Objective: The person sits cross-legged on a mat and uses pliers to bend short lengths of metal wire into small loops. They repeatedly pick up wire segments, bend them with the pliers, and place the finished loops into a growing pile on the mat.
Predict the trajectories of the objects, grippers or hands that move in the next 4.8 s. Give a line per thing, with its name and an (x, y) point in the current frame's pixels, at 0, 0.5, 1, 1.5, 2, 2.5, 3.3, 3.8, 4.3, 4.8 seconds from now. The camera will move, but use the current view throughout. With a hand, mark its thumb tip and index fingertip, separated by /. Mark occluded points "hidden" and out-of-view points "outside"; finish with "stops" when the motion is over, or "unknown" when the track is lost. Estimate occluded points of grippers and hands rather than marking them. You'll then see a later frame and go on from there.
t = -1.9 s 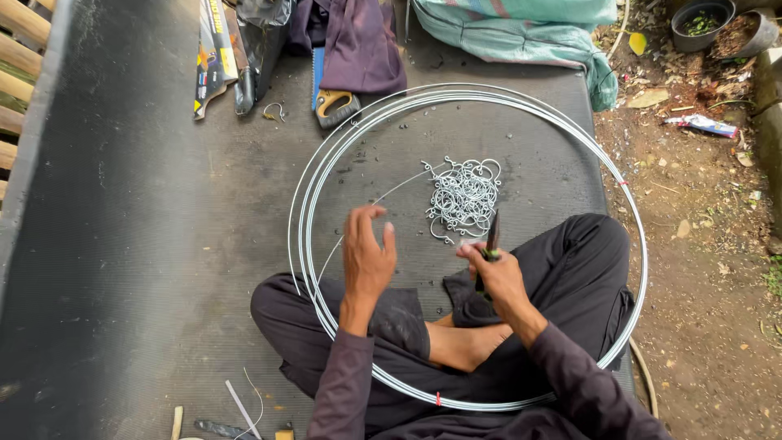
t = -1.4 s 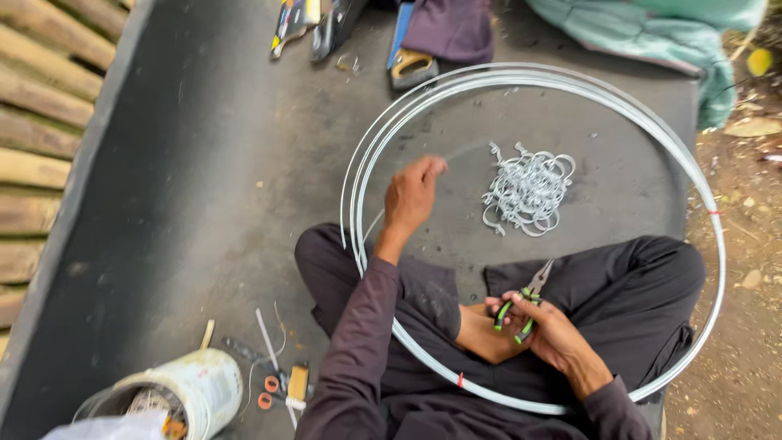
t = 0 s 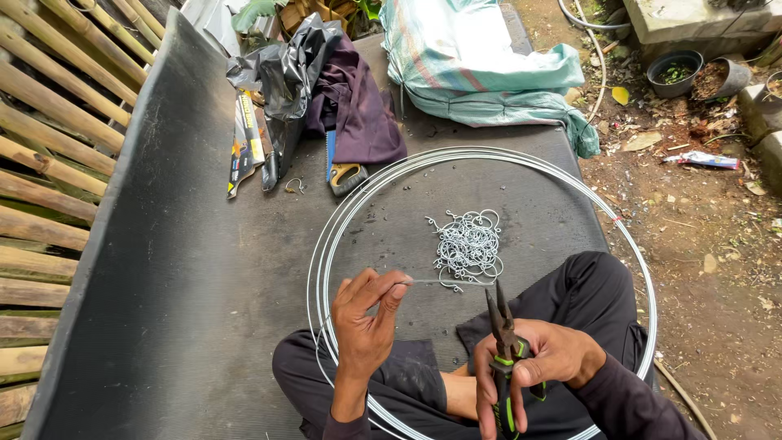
green and black needle-nose pliers: (507, 351) (508, 350) (511, 383) (503, 313) (487, 282) (472, 278) (447, 297) (443, 294) (434, 290) (431, 290)
thin silver wire strand: (415, 281) (417, 285) (432, 303) (438, 279) (432, 265) (427, 263) (413, 274) (406, 287) (419, 296) (422, 302)
left hand: (408, 285)/(409, 277) (409, 290)/(406, 284) (428, 302)/(413, 298) (420, 280)/(408, 276) (420, 267)/(407, 275) (416, 265)/(398, 290) (402, 277)/(394, 312) (384, 313)/(390, 308) (399, 317)/(401, 305) (403, 320)/(406, 310)
right hand: (520, 369)/(494, 390) (526, 379)/(525, 405) (487, 428)/(509, 429) (492, 324)/(487, 296) (472, 246)/(483, 252) (455, 250)/(465, 253) (429, 271)/(438, 270) (432, 296)/(430, 277) (427, 297)/(425, 275) (422, 293)/(429, 274)

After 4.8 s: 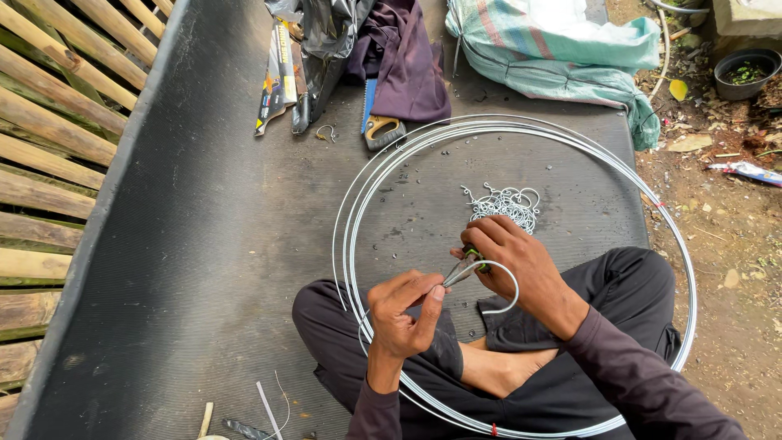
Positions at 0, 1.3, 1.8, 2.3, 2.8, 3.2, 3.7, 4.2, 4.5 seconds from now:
green and black needle-nose pliers: (469, 260) (452, 283) (457, 283) (462, 314) (459, 325) (483, 278) (474, 281) (465, 313) (471, 339)
thin silver wire strand: (462, 271) (416, 237) (420, 247) (404, 267) (404, 268) (408, 272) (415, 273) (428, 281) (428, 286)
left hand: (441, 286)/(444, 277) (407, 256)/(408, 237) (410, 252)/(413, 237) (398, 269)/(414, 254) (398, 268)/(407, 259) (406, 268)/(413, 261) (413, 268)/(418, 259) (406, 281)/(409, 263) (403, 299)/(407, 282)
right hand: (458, 262)/(469, 244) (445, 300)/(457, 264) (461, 304)/(462, 277) (477, 369)/(456, 343) (476, 375)/(441, 349) (495, 291)/(491, 253) (485, 288)/(480, 257) (465, 374)/(457, 350) (501, 414)/(451, 386)

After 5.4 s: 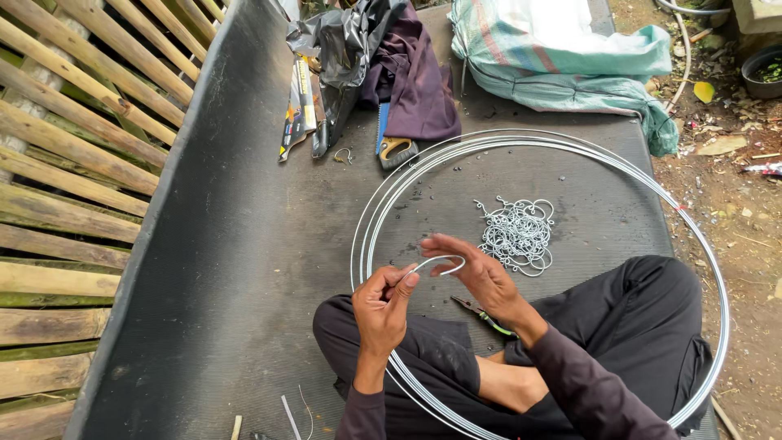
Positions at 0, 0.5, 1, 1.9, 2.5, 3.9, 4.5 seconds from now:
green and black needle-nose pliers: (485, 317) (485, 317) (485, 317) (478, 302) (441, 278) (429, 290) (426, 289)
thin silver wire strand: (428, 260) (418, 252) (410, 258) (417, 255) (413, 265) (433, 294) (430, 282)
left hand: (416, 274)/(415, 270) (415, 274)/(415, 278) (421, 284)/(420, 285) (401, 282)/(404, 269) (395, 293)/(398, 282) (409, 319)/(410, 315) (409, 301)/(408, 307)
right hand: (479, 267)/(439, 242) (452, 239)/(441, 264) (423, 245)/(428, 266) (473, 315)/(478, 305) (455, 303)/(444, 271) (433, 316)/(425, 280) (423, 303)/(425, 289)

